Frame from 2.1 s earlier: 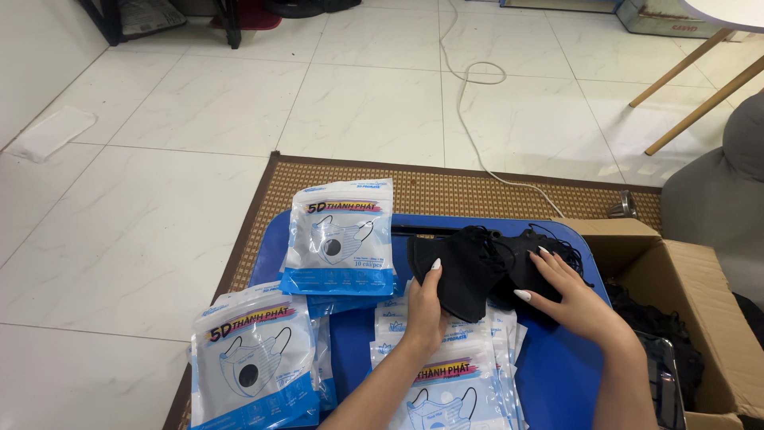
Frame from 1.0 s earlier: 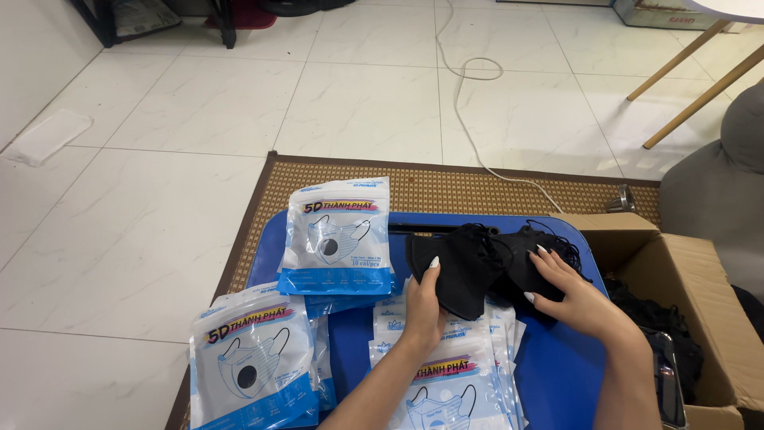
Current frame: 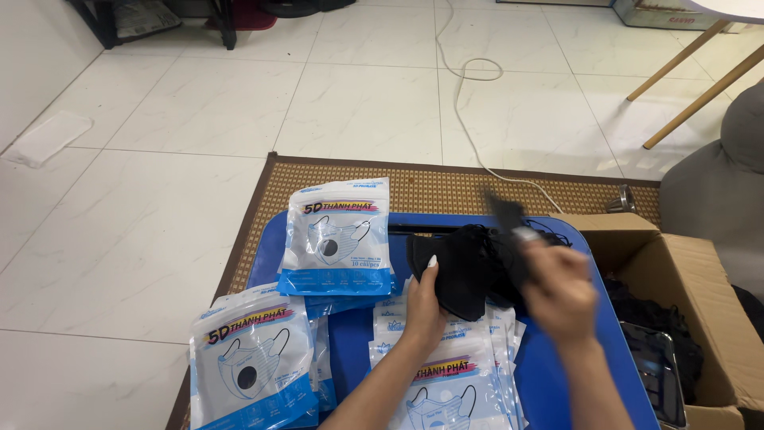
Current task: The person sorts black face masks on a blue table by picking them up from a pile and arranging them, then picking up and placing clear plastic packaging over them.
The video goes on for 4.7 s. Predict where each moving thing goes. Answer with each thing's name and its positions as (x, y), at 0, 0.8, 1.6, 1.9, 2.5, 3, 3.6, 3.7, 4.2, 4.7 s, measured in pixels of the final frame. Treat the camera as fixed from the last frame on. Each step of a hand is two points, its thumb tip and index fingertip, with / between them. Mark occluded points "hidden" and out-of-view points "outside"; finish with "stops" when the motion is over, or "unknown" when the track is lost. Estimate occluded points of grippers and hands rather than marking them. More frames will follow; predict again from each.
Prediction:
black face mask: hidden (535, 265) (535, 265) (535, 265) (535, 266) (569, 236) (459, 259) hidden hidden hidden
black face mask: hidden hidden hidden hidden hidden hidden (538, 262) (538, 262) (534, 266) (586, 221)
right hand: (537, 279)/(530, 252) (524, 293)/(529, 254) (532, 302)/(528, 254) (537, 296)/(530, 258) (529, 300)/(527, 257) (581, 249)/(584, 245) (475, 284)/(467, 265) (507, 266)/(500, 249) (524, 292)/(529, 256) (602, 241)/(604, 230)

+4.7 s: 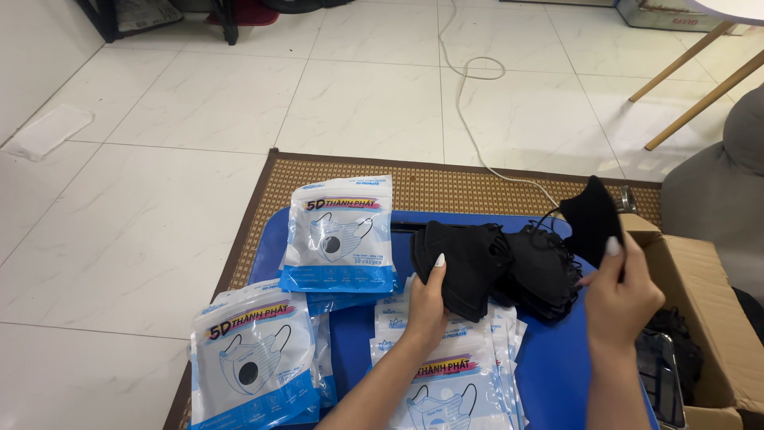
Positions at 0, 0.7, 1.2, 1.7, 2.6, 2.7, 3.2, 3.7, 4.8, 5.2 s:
black face mask: (540, 269) (540, 269) (537, 268) (575, 233) hidden hidden hidden hidden hidden hidden
black face mask: hidden hidden hidden hidden (537, 266) (537, 266) (537, 266) (539, 266) (467, 248) hidden
right hand: (607, 243)/(609, 232) (523, 267)/(520, 251) (530, 287)/(533, 257) (605, 248)/(597, 259) (517, 282)/(519, 253) (523, 291)/(530, 255) (533, 292)/(533, 257) (539, 295)/(534, 262) (526, 289)/(512, 263) (478, 304)/(470, 275)

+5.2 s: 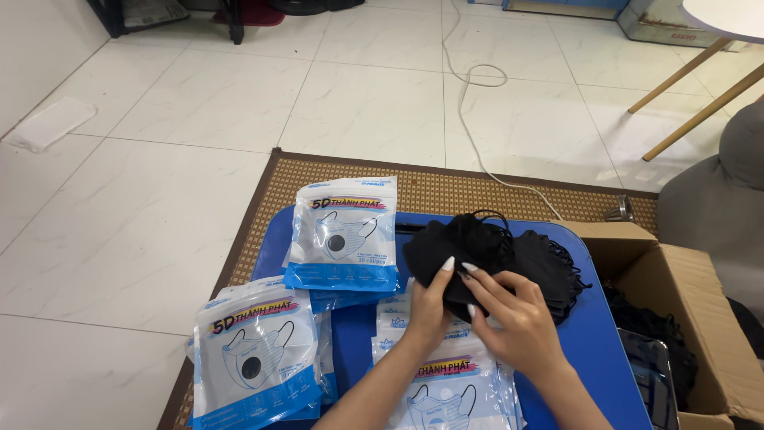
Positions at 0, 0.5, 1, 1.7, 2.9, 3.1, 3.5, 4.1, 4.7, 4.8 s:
stack of black face masks: (460, 257) (455, 263) (472, 254) (462, 244) (551, 255) (565, 253) (604, 270) (571, 312) (541, 350) (536, 356)
blue and clear mask pouch: (443, 388) (443, 388) (443, 388) (443, 388) (443, 388) (454, 360) (404, 240) (513, 299) stops
left hand: (451, 262)/(451, 249) (449, 255)/(447, 243) (436, 249)/(430, 217) (459, 265)/(458, 245) (419, 354)/(416, 345) (406, 330)/(398, 331) (411, 315)/(398, 291) (485, 363)/(476, 358) (492, 348)/(491, 318) (495, 346)/(492, 312)
right hand: (479, 302)/(473, 274) (476, 280)/(495, 238) (490, 286)/(482, 274) (513, 275)/(545, 237) (552, 259)/(549, 240) (566, 257)/(565, 235) (606, 278)/(599, 252) (530, 327)/(496, 308) (533, 321)/(507, 300) (533, 325)/(511, 305)

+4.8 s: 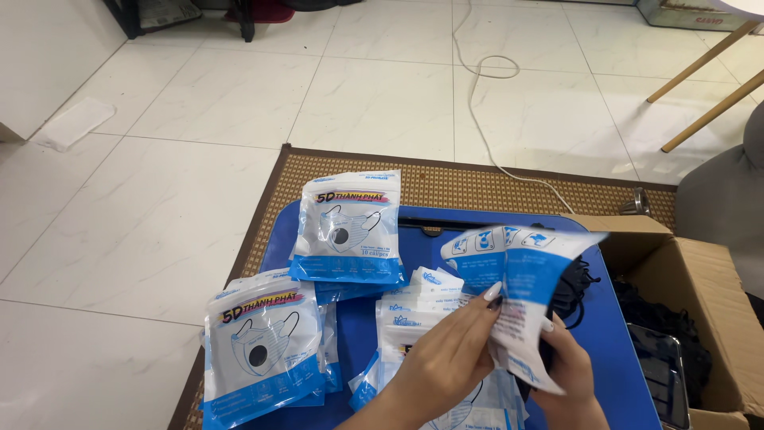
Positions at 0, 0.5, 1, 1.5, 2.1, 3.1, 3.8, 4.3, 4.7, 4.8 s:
stack of black face masks: (543, 352) (527, 316) (485, 383) (538, 320) (551, 322) hidden hidden hidden hidden hidden
blue and clear mask pouch: (523, 293) (506, 280) (503, 266) (508, 242) (497, 241) (547, 263) (504, 267) (459, 283) (459, 242) (446, 236)
left hand: (498, 342)/(495, 307) (468, 315)/(474, 291) (467, 300)/(467, 287) (472, 290)/(476, 276) (509, 306)/(509, 292) (564, 354)/(574, 336) (497, 309)/(520, 289) (378, 309)/(368, 265) (263, 356)/(230, 339) (265, 352)/(224, 332)
right hand: (541, 321)/(518, 300) (529, 323)/(519, 295) (492, 380)/(497, 354) (549, 360)/(553, 319) (528, 338)/(536, 312) (543, 333)/(536, 324) (531, 333)/(525, 309) (492, 309)/(480, 311) (489, 262)/(479, 255) (474, 254)/(464, 247)

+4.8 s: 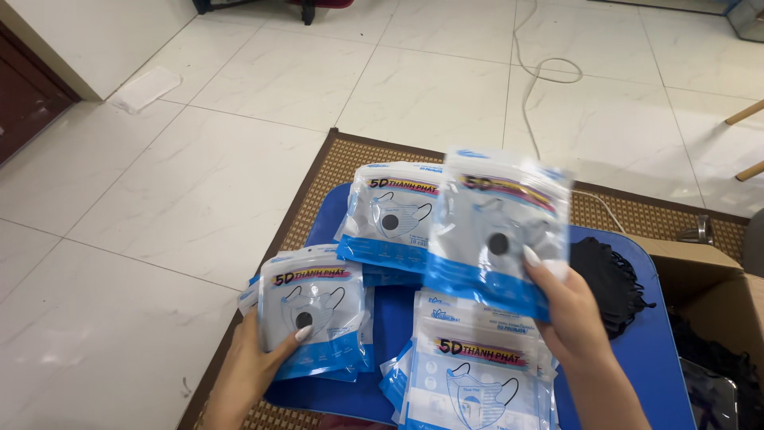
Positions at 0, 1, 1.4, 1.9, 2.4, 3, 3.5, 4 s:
blue and clear mask pouch: (499, 235) (393, 207) (407, 207) stops
blue and clear mask pouch: (312, 314) (331, 303) stops
blue and clear mask pouch: (480, 376) (480, 376) (480, 376) (480, 377) (473, 342) (476, 379) stops
black face mask: (603, 282) (603, 282) (603, 282) (603, 282) (603, 282) (583, 274) (659, 237) (529, 274)
left hand: (306, 321)/(268, 296) (311, 291)/(273, 273) (322, 265)/(303, 241) (404, 334)/(405, 309) (477, 346)/(476, 330) (555, 319)/(531, 332) (522, 266)/(537, 262) (498, 268)/(501, 252)
right hand: (525, 257)/(513, 250) (436, 221)/(449, 218) (455, 232)/(455, 243) (499, 336)/(497, 309) (541, 337)/(540, 333) (570, 299)/(583, 266) (674, 267)/(660, 274) (576, 307)/(582, 263)

